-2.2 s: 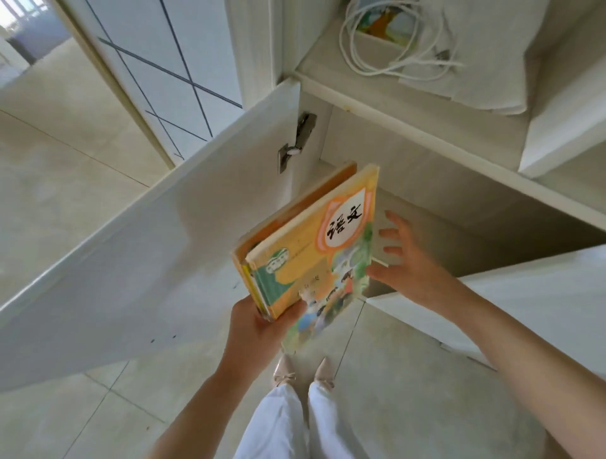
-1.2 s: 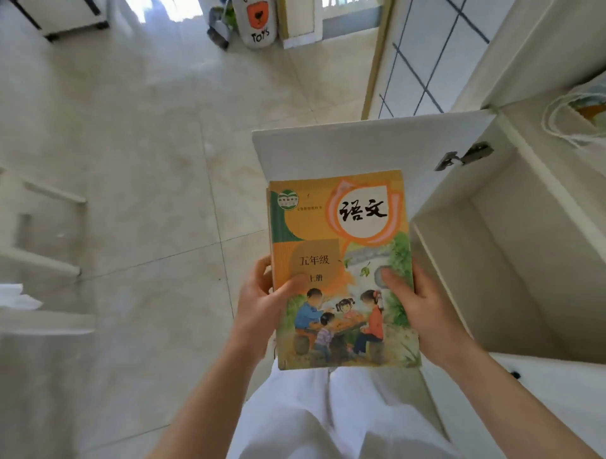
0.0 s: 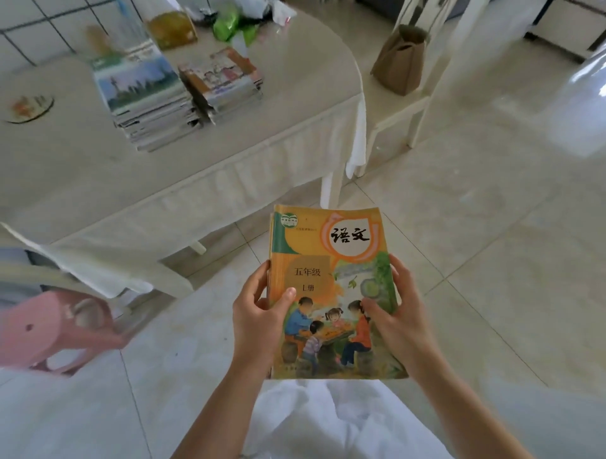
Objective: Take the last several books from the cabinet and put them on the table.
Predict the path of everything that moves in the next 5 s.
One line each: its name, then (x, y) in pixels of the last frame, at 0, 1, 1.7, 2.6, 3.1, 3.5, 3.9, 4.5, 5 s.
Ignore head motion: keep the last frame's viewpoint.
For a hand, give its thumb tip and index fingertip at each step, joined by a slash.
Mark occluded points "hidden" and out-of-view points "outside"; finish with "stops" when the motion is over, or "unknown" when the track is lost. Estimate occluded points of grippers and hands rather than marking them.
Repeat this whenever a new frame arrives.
stack of books with orange textbook on top: (333, 289) (269, 117) (235, 79) (248, 99) (233, 63) (217, 61) (216, 67) (215, 68) (212, 59)
left hand: (293, 288)/(274, 260) (242, 121)/(221, 110) (208, 93)/(193, 69) (225, 109)/(215, 98) (213, 79)/(198, 71) (193, 69)/(193, 69) (194, 76)/(190, 77) (194, 77)/(192, 78) (206, 57)/(187, 55)
right hand: (365, 300)/(381, 256) (289, 112)/(294, 81) (252, 80)/(250, 67) (266, 95)/(261, 86) (251, 56)/(248, 54) (224, 40)/(228, 50) (228, 54)/(230, 56) (226, 51)/(227, 46) (231, 40)/(234, 39)

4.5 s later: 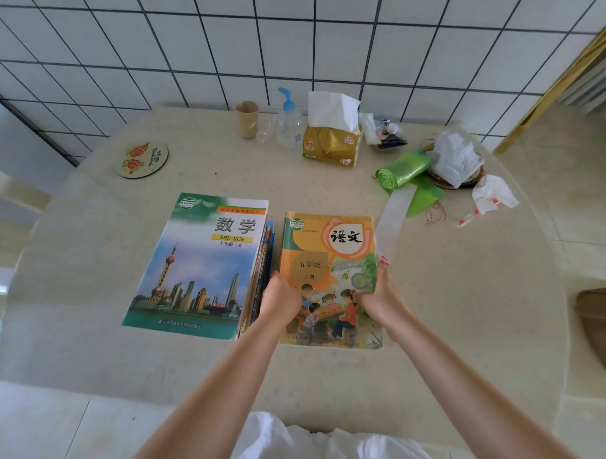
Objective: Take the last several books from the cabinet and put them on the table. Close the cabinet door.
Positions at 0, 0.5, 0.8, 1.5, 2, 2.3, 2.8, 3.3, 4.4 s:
left hand: (285, 290)/(286, 278) (314, 289)/(296, 258) (324, 310)/(332, 276) outside outside unknown
right hand: (353, 290)/(365, 266) (367, 294)/(379, 277) (372, 341)/(383, 320) outside unknown

